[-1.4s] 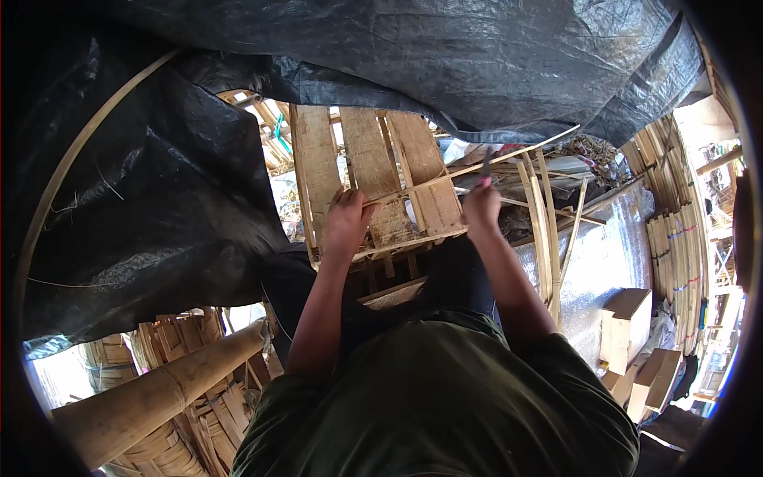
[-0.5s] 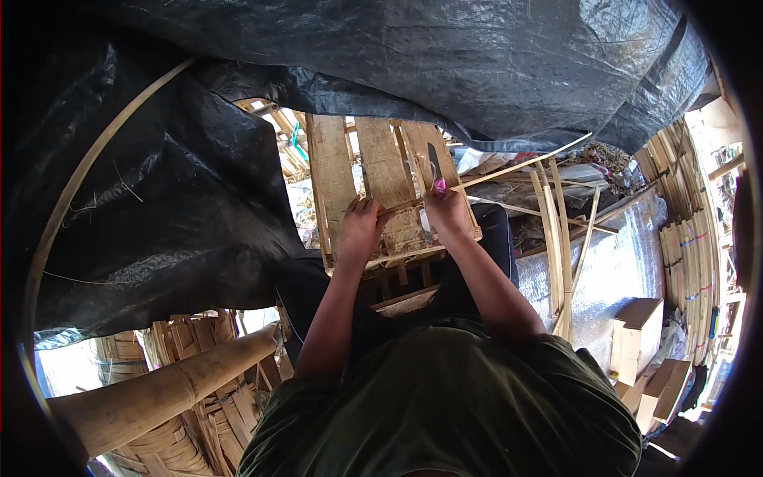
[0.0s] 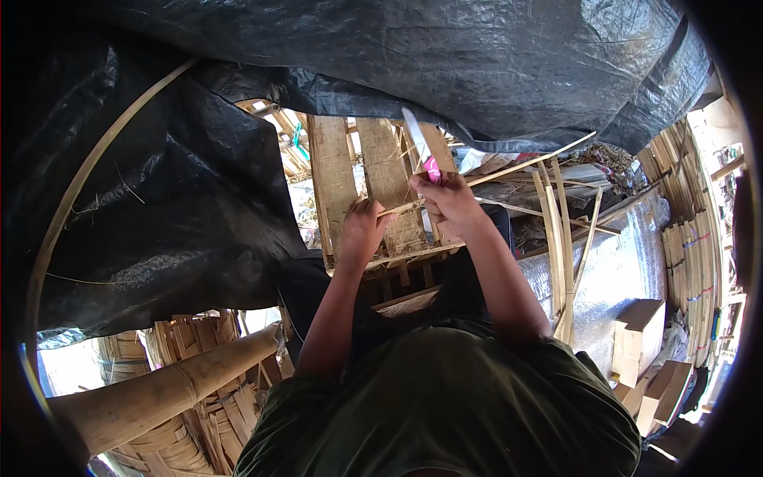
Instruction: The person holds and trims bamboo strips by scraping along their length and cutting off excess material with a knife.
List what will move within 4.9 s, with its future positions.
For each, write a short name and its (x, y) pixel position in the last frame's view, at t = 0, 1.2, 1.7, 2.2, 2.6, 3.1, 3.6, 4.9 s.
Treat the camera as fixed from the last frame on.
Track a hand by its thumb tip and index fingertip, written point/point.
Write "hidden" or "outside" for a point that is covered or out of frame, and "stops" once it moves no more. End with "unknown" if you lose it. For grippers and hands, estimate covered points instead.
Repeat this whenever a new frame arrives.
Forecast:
long thin bamboo strip: (482, 180) (481, 200) (481, 185) (543, 198) (667, 198) (497, 184) (465, 208) (429, 202)
knife with pink handle: (426, 156) (502, 184) (516, 160) (557, 176) (655, 206) (600, 243) (517, 210) (513, 175)
left hand: (393, 216)/(379, 212) (330, 235)/(325, 234) (387, 228)/(384, 210) (479, 238)/(475, 221) (510, 260)/(520, 224) (518, 276)/(547, 247) (406, 236)/(399, 227) (396, 217)/(384, 211)
right hand: (417, 181)/(421, 186) (495, 189)/(493, 205) (502, 170)/(501, 180) (540, 187)/(533, 191) (652, 218)/(654, 215) (611, 249)/(603, 242) (530, 212)/(522, 193) (509, 180)/(501, 192)

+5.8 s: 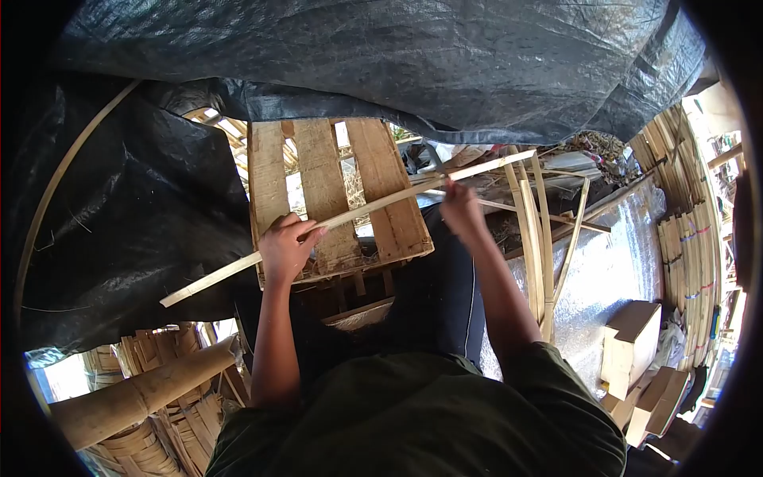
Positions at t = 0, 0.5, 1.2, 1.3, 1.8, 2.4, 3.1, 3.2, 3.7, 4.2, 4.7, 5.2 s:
long thin bamboo strip: (355, 213) (352, 215) (334, 223) (332, 223) (329, 224) (326, 223) (324, 225) stops
knife with pink handle: (446, 176) (480, 163) (440, 172) (466, 169) (427, 180) (424, 180) (442, 167) (437, 176) (394, 188) (384, 196) (365, 210) (372, 211)
right hand: (460, 175)/(456, 188) (471, 170)/(468, 186) (447, 178)/(450, 187) (459, 173)/(460, 188) (436, 184)/(441, 202) (429, 194)/(428, 206) (441, 182)/(437, 188) (433, 179)/(433, 187) (404, 196)/(413, 209) (399, 214)/(401, 221) (387, 214)/(384, 224) (366, 214)/(364, 233)

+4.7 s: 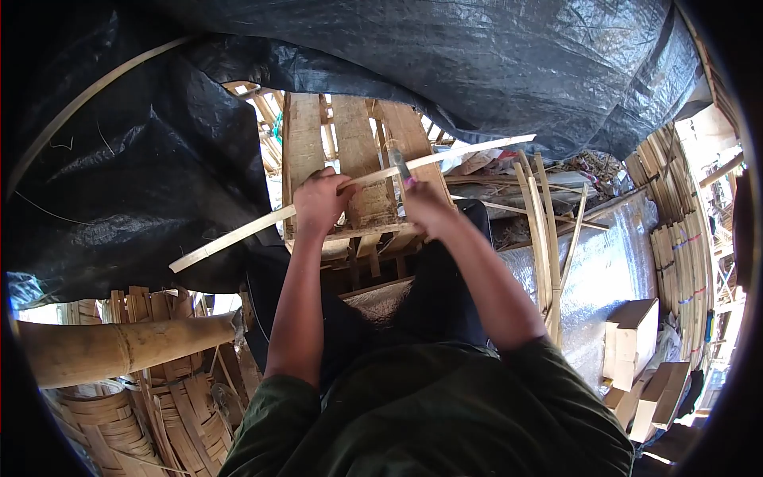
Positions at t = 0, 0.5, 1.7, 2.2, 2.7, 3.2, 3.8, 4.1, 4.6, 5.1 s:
long thin bamboo strip: (360, 181) (360, 183) (358, 148) (361, 142) (366, 140) (366, 148) (377, 160) (379, 143) (376, 128) (374, 130)
knife with pink handle: (404, 172) (413, 170) (385, 197) (412, 157) (448, 196) (517, 204) (483, 191) (477, 161) (418, 119) (404, 120)
left hand: (359, 188)/(347, 182) (358, 188)/(347, 184) (339, 167)/(331, 167) (337, 167)/(330, 167) (338, 167)/(329, 167) (342, 169)/(333, 168) (352, 175)/(343, 173) (347, 170)/(340, 167) (339, 165)/(331, 163) (339, 166)/(331, 165)
right hand: (423, 177)/(421, 186) (408, 172)/(404, 190) (408, 203)/(407, 201) (441, 163)/(442, 161) (470, 197)/(469, 199) (512, 211)/(502, 203) (490, 190)/(482, 196) (483, 162)/(471, 167) (428, 130)/(425, 123) (414, 130)/(410, 124)

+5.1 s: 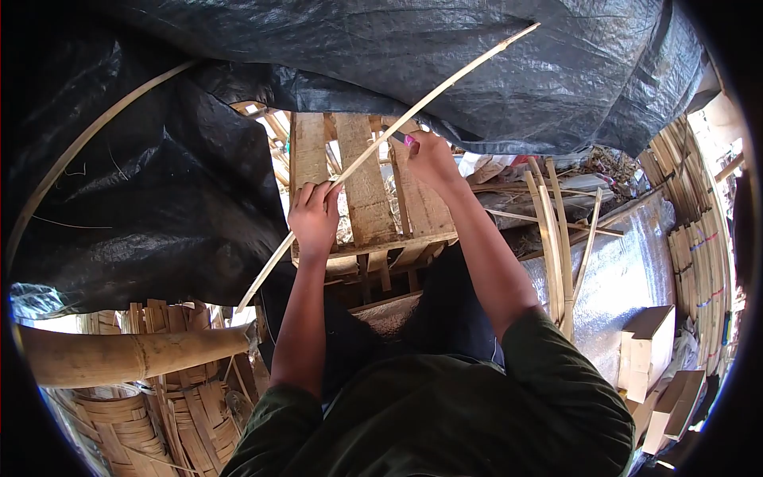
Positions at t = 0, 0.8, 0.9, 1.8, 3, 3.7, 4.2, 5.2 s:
long thin bamboo strip: (370, 150) (362, 189) (364, 195) (424, 177) (422, 178) (419, 178) stops
knife with pink handle: (402, 137) (475, 150) (456, 146) (500, 132) (498, 157) (497, 157) (508, 155) (500, 162)
left hand: (338, 187)/(330, 186) (348, 196)/(342, 195) (355, 201)/(349, 198) stops
right hand: (413, 146)/(409, 141) (481, 171)/(478, 169) (470, 170)/(467, 161) (511, 149)/(512, 144) (493, 163)/(489, 174) (495, 160)/(488, 174) (496, 159)/(490, 176) (483, 165)/(481, 181)

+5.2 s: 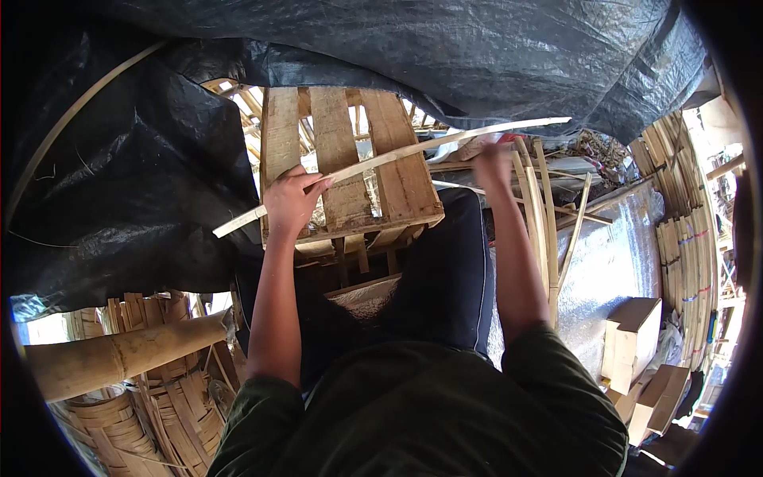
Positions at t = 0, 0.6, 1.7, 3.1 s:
long thin bamboo strip: (392, 156) (392, 156) (382, 160) (409, 146)
knife with pink handle: (486, 141) (478, 138) (446, 146) (448, 147)

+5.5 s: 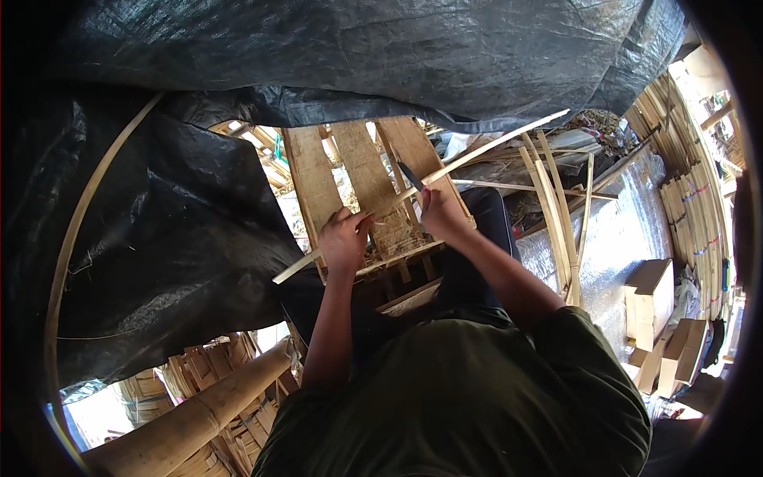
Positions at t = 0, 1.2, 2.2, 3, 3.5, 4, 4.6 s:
long thin bamboo strip: (423, 182) (420, 184) (418, 185) (416, 185) (419, 185) (424, 182) (434, 164)
knife with pink handle: (416, 181) (419, 186) (446, 170) (409, 189) (403, 188) (415, 167) (432, 144)
left hand: (371, 217)/(364, 216) (371, 217)/(364, 215) (371, 215)/(362, 212) (374, 217)/(363, 213) (372, 217)/(364, 215) (374, 217)/(365, 213) (354, 211)/(350, 210)
right hand: (426, 194)/(433, 200) (431, 193)/(441, 195) (428, 198)/(430, 210) (422, 226)/(419, 215) (414, 197)/(413, 209) (421, 177)/(425, 172) (442, 160)/(443, 149)

